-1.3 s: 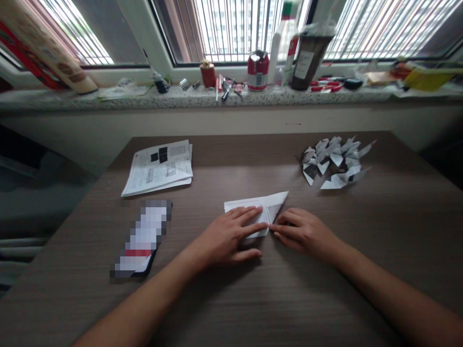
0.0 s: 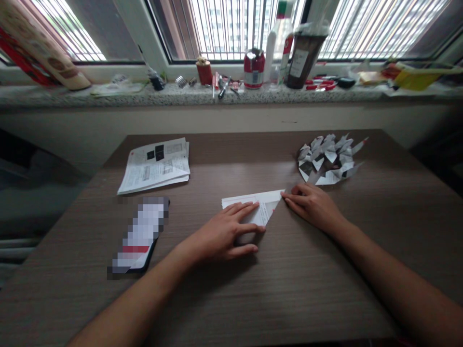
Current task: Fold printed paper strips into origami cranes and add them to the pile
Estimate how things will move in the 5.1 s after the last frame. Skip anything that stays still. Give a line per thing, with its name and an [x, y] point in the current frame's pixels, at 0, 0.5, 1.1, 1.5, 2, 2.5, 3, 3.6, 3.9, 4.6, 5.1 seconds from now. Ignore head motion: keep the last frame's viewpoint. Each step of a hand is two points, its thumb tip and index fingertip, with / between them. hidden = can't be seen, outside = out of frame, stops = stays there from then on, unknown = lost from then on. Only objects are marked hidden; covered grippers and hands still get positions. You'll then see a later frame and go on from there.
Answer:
left hand: [255, 252]/[266, 232] [261, 256]/[271, 230] [266, 255]/[274, 230] [266, 257]/[273, 230] [265, 253]/[273, 229] [264, 249]/[264, 220] [263, 246]/[265, 217] [263, 245]/[266, 225] [262, 243]/[265, 225] [262, 243]/[264, 216] [260, 240]/[264, 217]
right hand: [289, 201]/[282, 196] [289, 201]/[288, 203] [274, 212]/[277, 213] [276, 183]/[277, 186] [276, 184]/[278, 185] [274, 208]/[277, 210] [271, 230]/[275, 230] [271, 205]/[269, 200] [268, 208]/[267, 202] [266, 225]/[256, 200] [266, 226]/[268, 189]

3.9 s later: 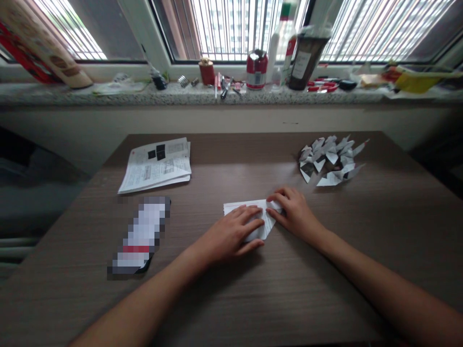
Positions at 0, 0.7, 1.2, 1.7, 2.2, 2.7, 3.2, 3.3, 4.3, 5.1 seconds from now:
folded printed paper piece: [255, 214] [253, 214] [255, 213] [254, 214] [246, 205] [246, 203] [247, 203] [247, 202] [263, 196] [263, 213]
left hand: [263, 244]/[266, 226] [263, 244]/[266, 216] [262, 241]/[266, 218] [263, 242]/[267, 222] [247, 228]/[260, 216] [251, 226]/[258, 215] [250, 223]/[257, 217] [249, 223]/[257, 217] [244, 209]/[247, 212] [247, 222]/[253, 209]
right hand: [269, 209]/[268, 203] [267, 226]/[257, 201] [267, 227]/[269, 189] [266, 225]/[270, 188] [277, 220]/[266, 204] [277, 223]/[267, 209] [283, 213]/[275, 207] [284, 210]/[276, 207] [284, 210]/[280, 205] [281, 206]/[276, 204]

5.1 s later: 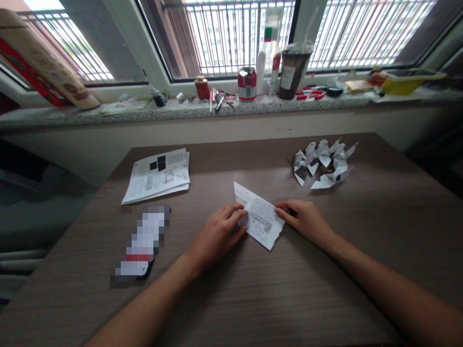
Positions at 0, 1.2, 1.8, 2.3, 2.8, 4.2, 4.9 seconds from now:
left hand: [244, 228]/[250, 214] [246, 229]/[250, 216] [254, 246]/[260, 236] [256, 250]/[262, 240] [255, 248]/[262, 239] [257, 252]/[264, 236] [253, 255]/[264, 239]
right hand: [277, 211]/[272, 209] [282, 233]/[273, 232] [275, 208]/[276, 211] [264, 203]/[265, 204] stops

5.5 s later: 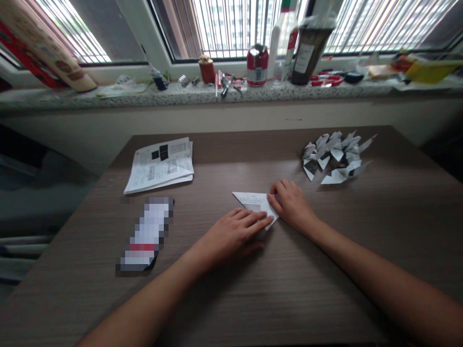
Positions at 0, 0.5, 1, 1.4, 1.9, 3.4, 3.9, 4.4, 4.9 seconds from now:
left hand: [262, 246]/[273, 224] [265, 249]/[271, 219] [266, 248]/[272, 217] [265, 247]/[272, 218] [268, 245]/[273, 217] [263, 251]/[271, 233] [265, 257]/[273, 230] stops
right hand: [270, 195]/[272, 196] [270, 196]/[272, 196] [270, 195]/[272, 197] [269, 195]/[272, 196] [270, 215]/[261, 195] [275, 213]/[270, 189] [290, 196]/[287, 174] [281, 243]/[270, 213] [292, 210]/[289, 185]

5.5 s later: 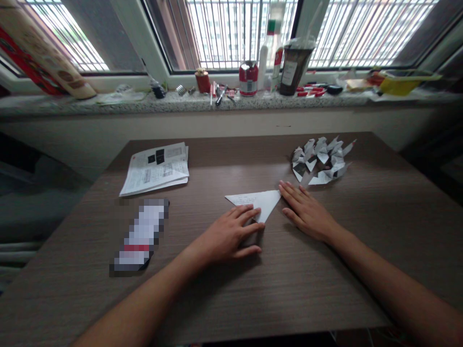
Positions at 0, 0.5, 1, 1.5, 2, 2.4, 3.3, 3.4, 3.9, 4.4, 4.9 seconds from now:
left hand: [261, 252]/[266, 228] [257, 245]/[262, 222] [254, 228]/[254, 208] [257, 234]/[254, 210] [254, 232]/[255, 211] [253, 228]/[258, 212] [254, 225]/[259, 213] [254, 226]/[259, 213] [253, 226]/[258, 212] [255, 228]/[258, 211] [248, 213]/[250, 211]
right hand: [283, 211]/[279, 187] [279, 223]/[265, 205] [275, 241]/[259, 220] [275, 229]/[264, 215] [276, 226]/[265, 211] [276, 223]/[266, 215] [275, 223]/[268, 217] [275, 222]/[268, 218] [274, 224]/[267, 217] [275, 219]/[268, 215] [283, 215]/[276, 202]

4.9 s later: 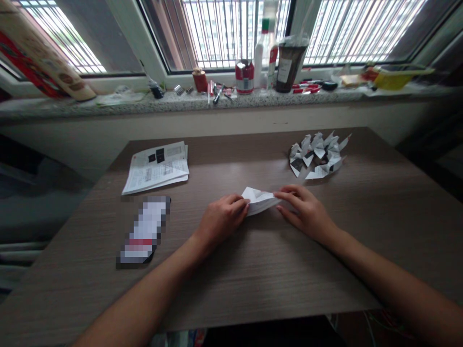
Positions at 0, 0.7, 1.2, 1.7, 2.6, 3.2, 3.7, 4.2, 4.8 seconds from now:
folded printed paper piece: [257, 200] [255, 197] [250, 201] [249, 203] [250, 208] [251, 210] [251, 205] [254, 210] [256, 211]
left hand: [247, 207]/[248, 206] [245, 205]/[248, 205] [242, 205]/[249, 201] [238, 205]/[244, 199] [237, 206]/[241, 205] [236, 204]/[241, 205] [235, 204]/[239, 200] [236, 201]/[242, 199] [236, 206]/[244, 203]
right hand: [281, 208]/[273, 196] [261, 213]/[252, 205] [261, 210]/[253, 206] [264, 209]/[259, 208] [264, 208]/[259, 206] [267, 205]/[261, 204] [267, 204]/[261, 203] [270, 205]/[260, 202] [274, 206]/[270, 201]

